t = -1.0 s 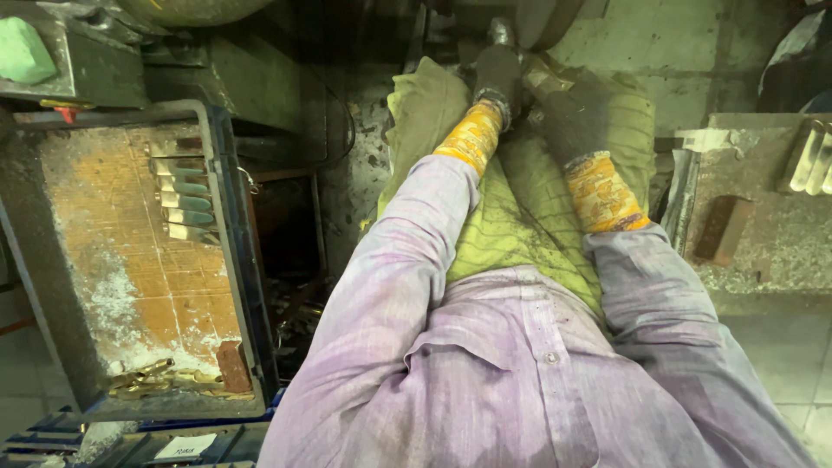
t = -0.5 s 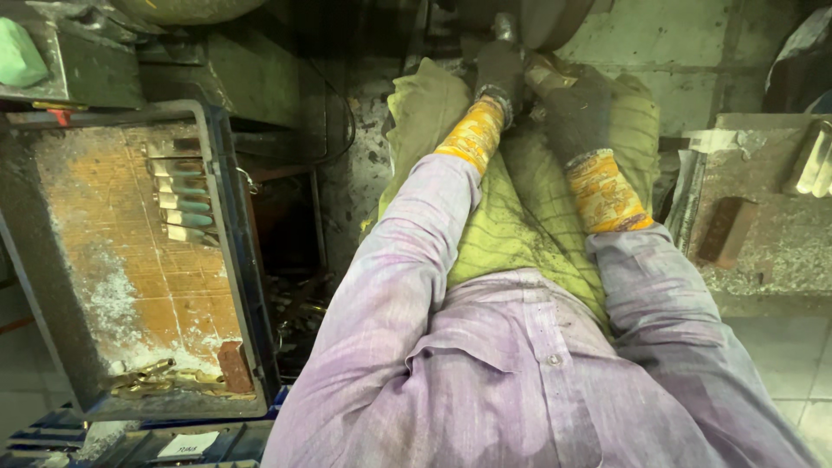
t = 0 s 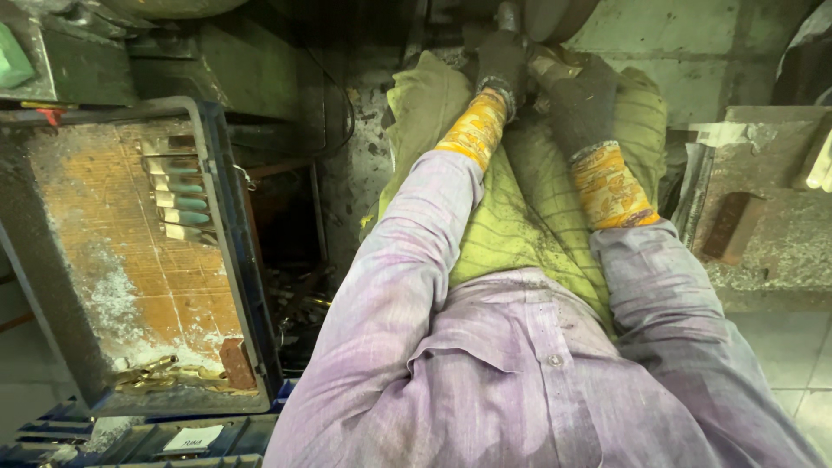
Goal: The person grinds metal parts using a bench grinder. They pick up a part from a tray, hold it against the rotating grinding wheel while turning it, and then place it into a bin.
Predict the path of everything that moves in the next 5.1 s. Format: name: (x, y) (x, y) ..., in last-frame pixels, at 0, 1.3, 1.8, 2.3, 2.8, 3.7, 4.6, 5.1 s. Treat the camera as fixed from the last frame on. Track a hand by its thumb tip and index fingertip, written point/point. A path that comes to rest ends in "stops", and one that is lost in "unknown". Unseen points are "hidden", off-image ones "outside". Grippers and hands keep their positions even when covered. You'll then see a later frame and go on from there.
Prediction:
shiny brass lever handle: (551, 65) (547, 62) (541, 61) (541, 49) (561, 85) (562, 106) (566, 109) (587, 111)
left hand: (522, 38)/(516, 17) (517, 38)/(513, 40) (516, 38)/(509, 40) (519, 40)/(506, 34) (530, 12)/(543, 46) (537, 45)/(561, 41) (560, 52)/(570, 28) (571, 58)/(588, 39)
right hand: (537, 62)/(559, 57) (536, 49)/(547, 48) (533, 51)/(545, 51) (541, 68)/(538, 51) (540, 140)/(540, 130) (525, 173)/(560, 140) (528, 173)/(564, 138) (562, 161)/(582, 130)

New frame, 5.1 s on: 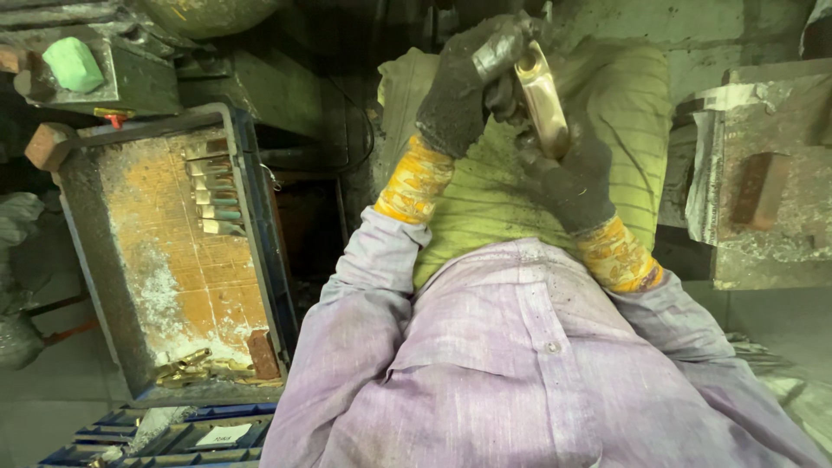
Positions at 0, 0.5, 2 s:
shiny brass lever handle: (542, 99) (549, 96) (530, 45)
left hand: (512, 50)/(528, 27) (515, 54)/(530, 38) (491, 12)/(501, 33)
right hand: (527, 152)/(546, 118) (542, 141)/(557, 103) (554, 66)/(562, 57)

